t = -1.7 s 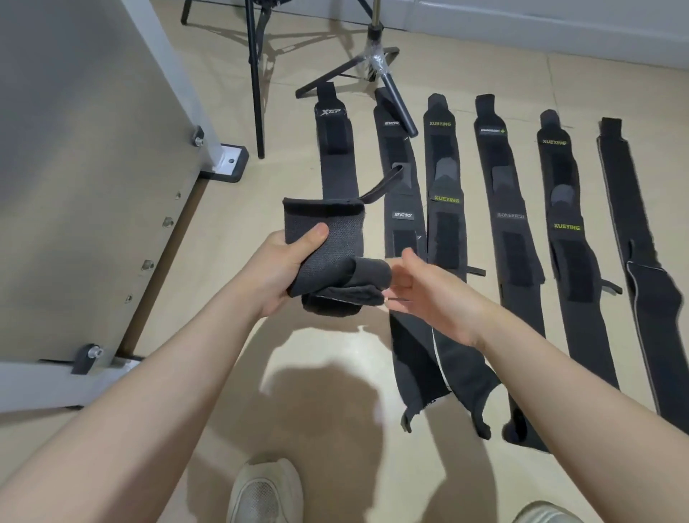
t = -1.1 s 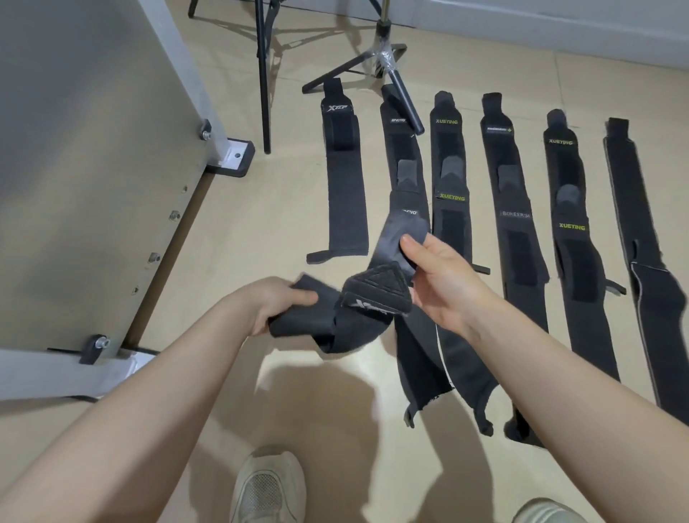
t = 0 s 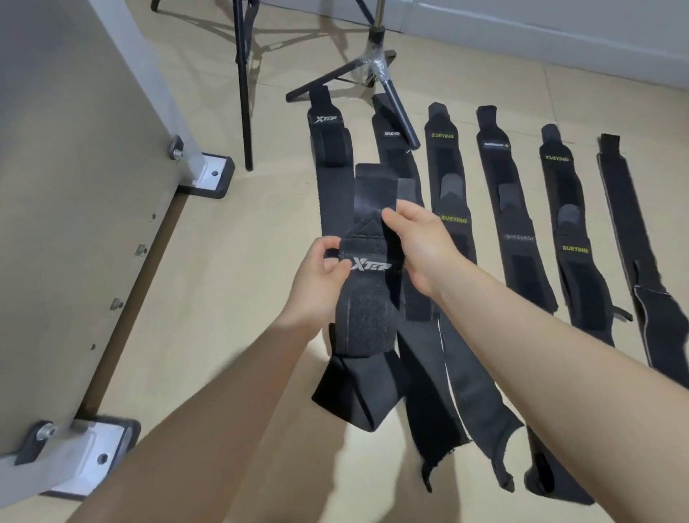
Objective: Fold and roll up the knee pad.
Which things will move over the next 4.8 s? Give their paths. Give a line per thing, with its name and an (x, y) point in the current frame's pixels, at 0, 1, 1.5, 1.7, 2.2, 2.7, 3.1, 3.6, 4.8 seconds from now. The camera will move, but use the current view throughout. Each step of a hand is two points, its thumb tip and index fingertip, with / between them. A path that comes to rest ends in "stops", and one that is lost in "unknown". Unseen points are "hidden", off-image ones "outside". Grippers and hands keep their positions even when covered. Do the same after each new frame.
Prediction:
black XTEP knee wrap: (366, 329) (349, 273) (349, 274) (349, 292) (354, 309) (353, 305) (350, 299) (352, 297) (357, 323)
black XTEP knee wrap: (335, 183) (335, 183) (335, 183) (325, 148) (338, 170) stops
left hand: (348, 259)/(351, 246) (313, 258)/(309, 201) (315, 256)/(309, 199) (314, 258)/(309, 201) (316, 236)/(315, 181) (315, 240)/(318, 180) (312, 234)/(320, 179) (312, 216)/(320, 168) (357, 317)/(352, 273)
right hand: (381, 213)/(384, 226) (343, 170)/(346, 166) (341, 173)/(350, 172) (342, 196)/(351, 193) (345, 216)/(353, 219) (343, 202)/(349, 207) (350, 219)/(335, 193) (369, 255)/(365, 265) (377, 389)/(383, 389)

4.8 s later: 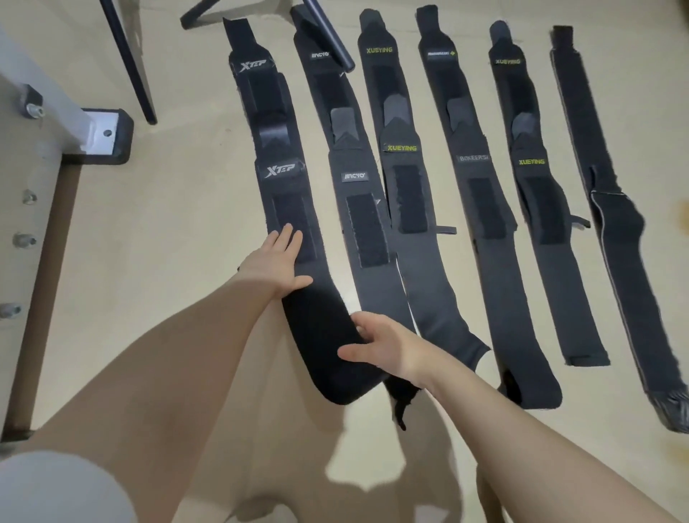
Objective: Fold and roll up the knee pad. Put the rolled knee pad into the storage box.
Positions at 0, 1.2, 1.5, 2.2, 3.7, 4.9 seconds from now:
black XTEP knee wrap: (307, 280) (310, 277) (309, 271) (312, 253) (278, 279) (293, 285)
black XTEP knee wrap: (266, 106) (266, 106) (266, 106) (290, 111) (261, 138) (268, 144)
left hand: (309, 274)/(296, 227) (285, 240)/(288, 219) (293, 229)/(282, 189) (297, 144)/(318, 169) (286, 362)/(278, 334) (314, 395)/(316, 384)
right hand: (333, 346)/(342, 344) (337, 265)/(345, 237) (324, 222)/(326, 212) (296, 195)/(289, 145) (316, 374)/(310, 376) (355, 390)/(355, 377)

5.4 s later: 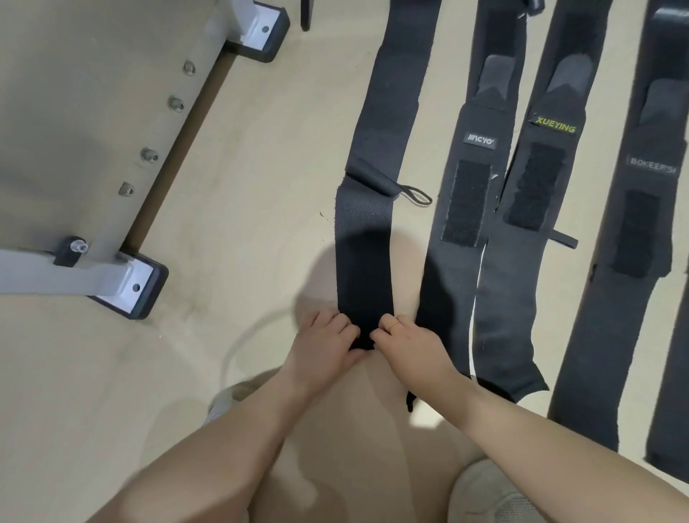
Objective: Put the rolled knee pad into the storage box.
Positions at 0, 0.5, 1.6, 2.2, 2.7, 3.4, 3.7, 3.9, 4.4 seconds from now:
black XTEP knee wrap: (364, 232) (371, 237) (371, 230) (376, 230) (371, 242) (363, 238) (364, 239) (371, 243) (365, 268)
black XTEP knee wrap: (396, 75) (398, 78) (394, 81) (393, 85) (390, 91) (390, 92) (389, 93) (389, 103) (386, 115)
left hand: (359, 344)/(347, 345) (350, 347)/(347, 345) (353, 305)/(350, 298) (350, 302)/(347, 292) (351, 295)/(343, 300) (352, 276)/(350, 259) (347, 261)/(342, 255) (352, 275)/(346, 258) (355, 278)/(348, 269)
right hand: (386, 359)/(383, 347) (398, 370)/(388, 353) (378, 300)/(386, 291) (390, 317)/(385, 304) (376, 282)/(380, 277) (391, 305)/(384, 284) (383, 308)/(384, 284) (361, 276)/(370, 261) (376, 317)/(383, 300)

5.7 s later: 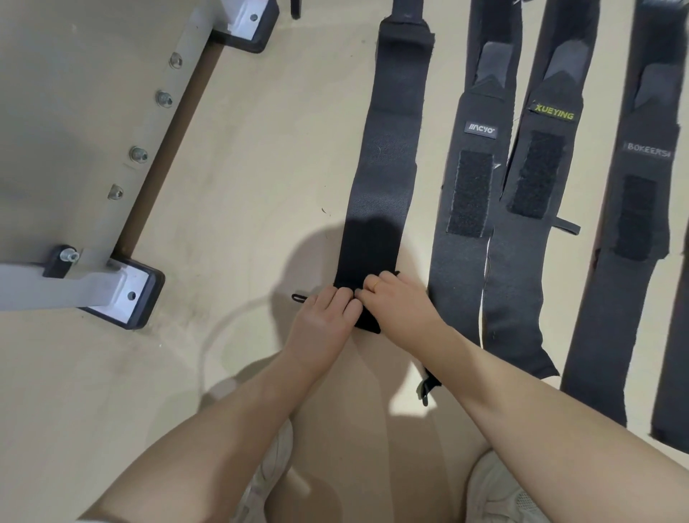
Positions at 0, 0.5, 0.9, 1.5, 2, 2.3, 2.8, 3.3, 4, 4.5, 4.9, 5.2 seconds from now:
black XTEP knee wrap: (364, 304) (360, 292) (364, 285) (366, 275) (371, 259) (373, 260) (381, 256) (379, 249) outside hidden hidden hidden
black XTEP knee wrap: (392, 146) (391, 145) (392, 145) (392, 144) (396, 140) (394, 141) (397, 151) (395, 153) (517, 35) hidden hidden hidden
left hand: (333, 297)/(349, 304) (344, 292)/(349, 289) (348, 285)/(345, 277) (340, 293)/(356, 264) (355, 267)/(364, 239) (367, 248)/(371, 237) (361, 287)/(363, 247) (365, 245)/(369, 227) unknown
right hand: (376, 307)/(360, 291) (358, 301)/(361, 273) (368, 284)/(369, 270) (371, 286)/(376, 283) (377, 261)/(377, 241) (384, 273)/(388, 263) (383, 254)/(388, 230) (394, 259)/(392, 231) outside unknown

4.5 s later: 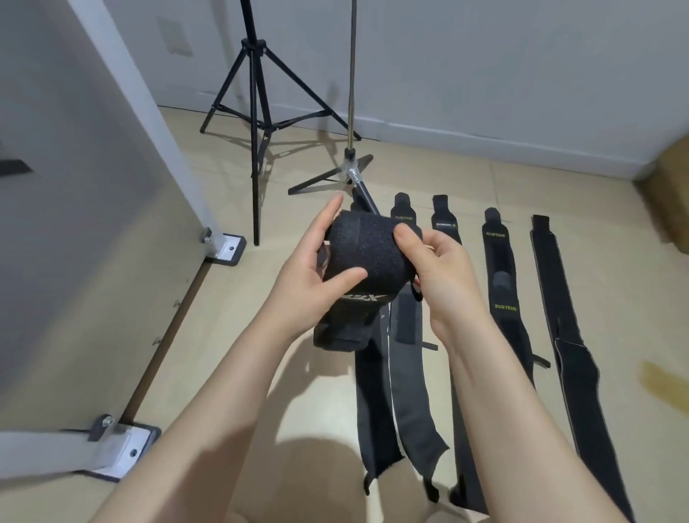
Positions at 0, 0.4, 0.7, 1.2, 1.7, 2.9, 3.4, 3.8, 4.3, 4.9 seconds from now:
black XTEP knee wrap: (368, 253) (358, 261) (354, 265) (374, 282) (352, 272) (423, 239) (435, 237) (437, 244) (389, 271) (377, 276)
black XTEP knee wrap: (361, 289) (361, 289) (345, 293) (371, 316) (364, 303) (377, 299) (379, 307) (373, 318) (382, 316) (374, 321)
left hand: (361, 267)/(347, 199) (345, 267)/(340, 229) (346, 281)/(346, 241) (357, 290)/(348, 233) (343, 265)/(342, 257) (354, 285)/(366, 288) (369, 319)/(377, 305) (361, 338)/(369, 329) (380, 309)/(318, 220) (378, 298)/(372, 245)
right hand: (395, 225)/(395, 233) (365, 282)/(390, 226) (362, 271)/(372, 252) (388, 257)/(379, 259) (360, 282)/(380, 230) (428, 233)/(423, 231) (443, 231)/(443, 232) (450, 234)/(454, 234) (404, 249)/(398, 248) (378, 283)/(398, 248)

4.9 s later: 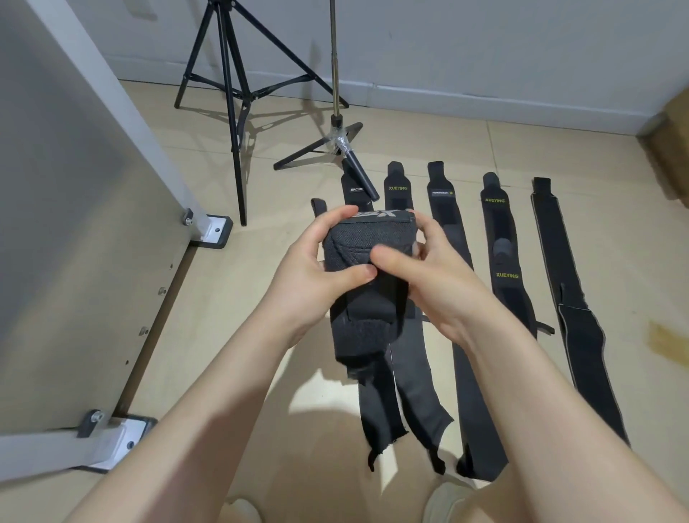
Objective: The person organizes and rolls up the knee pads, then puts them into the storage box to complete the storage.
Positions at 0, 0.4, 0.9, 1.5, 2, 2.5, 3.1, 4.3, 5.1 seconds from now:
black XTEP knee wrap: (369, 246) (357, 246) (362, 261) (364, 260) (374, 240) (360, 246) (363, 245) (350, 260) (358, 252)
black XTEP knee wrap: (368, 297) (364, 272) (360, 287) (366, 268) (375, 243) (360, 251) (362, 254) (353, 260) (358, 254)
left hand: (372, 270)/(361, 210) (355, 237)/(352, 219) (353, 246)/(352, 246) (354, 275)/(344, 228) (350, 235)/(351, 237) (343, 241)/(346, 237) (343, 245)/(306, 191) (336, 268)/(342, 249) (331, 255)/(322, 230)
right hand: (370, 253)/(392, 214) (362, 254)/(377, 219) (349, 275)/(368, 199) (371, 221)/(360, 246) (387, 216)/(384, 223) (380, 240)/(383, 201) (385, 230)/(381, 246) (378, 267)/(383, 240) (386, 255)/(392, 255)

